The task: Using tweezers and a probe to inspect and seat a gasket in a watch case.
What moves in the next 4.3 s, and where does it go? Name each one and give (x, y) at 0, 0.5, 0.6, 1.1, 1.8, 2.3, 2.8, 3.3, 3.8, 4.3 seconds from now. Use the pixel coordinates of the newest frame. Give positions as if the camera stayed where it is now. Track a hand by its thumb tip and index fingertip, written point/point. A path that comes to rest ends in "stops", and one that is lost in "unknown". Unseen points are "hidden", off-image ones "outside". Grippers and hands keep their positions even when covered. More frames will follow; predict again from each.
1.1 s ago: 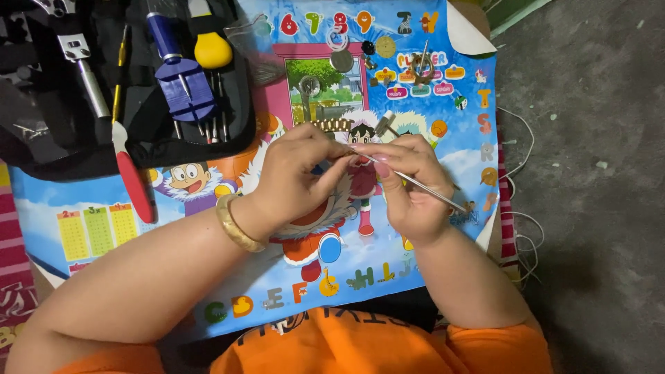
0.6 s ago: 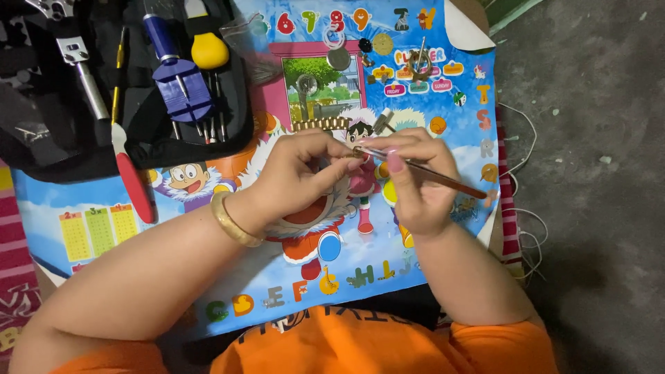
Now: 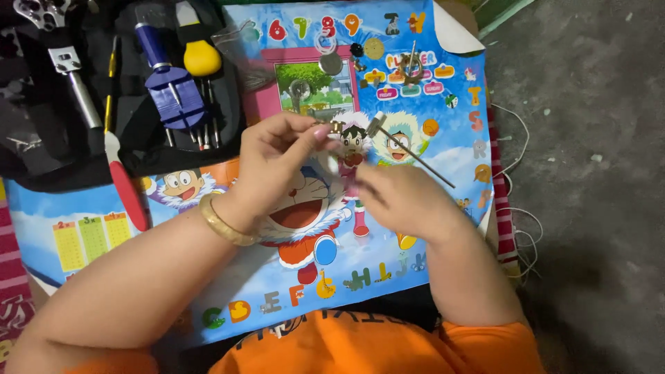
small gold watch case: (331, 128) (340, 146) (348, 153) (351, 163) (350, 161) (349, 163) (349, 166) stops
left hand: (330, 127)/(330, 128) (341, 144)/(340, 146) (345, 155)/(344, 157) (356, 169)/(354, 166) (347, 159)/(355, 163) (343, 152)/(358, 163) (344, 157)/(359, 162) (344, 159)/(357, 169) (348, 161)/(361, 172) (349, 163)/(361, 173)
right hand: (363, 191)/(357, 188) (351, 169)/(355, 145) (349, 168)/(353, 147) (357, 169)/(351, 159) (351, 164)/(349, 153) (353, 167)/(351, 154) (353, 167)/(350, 157) stops

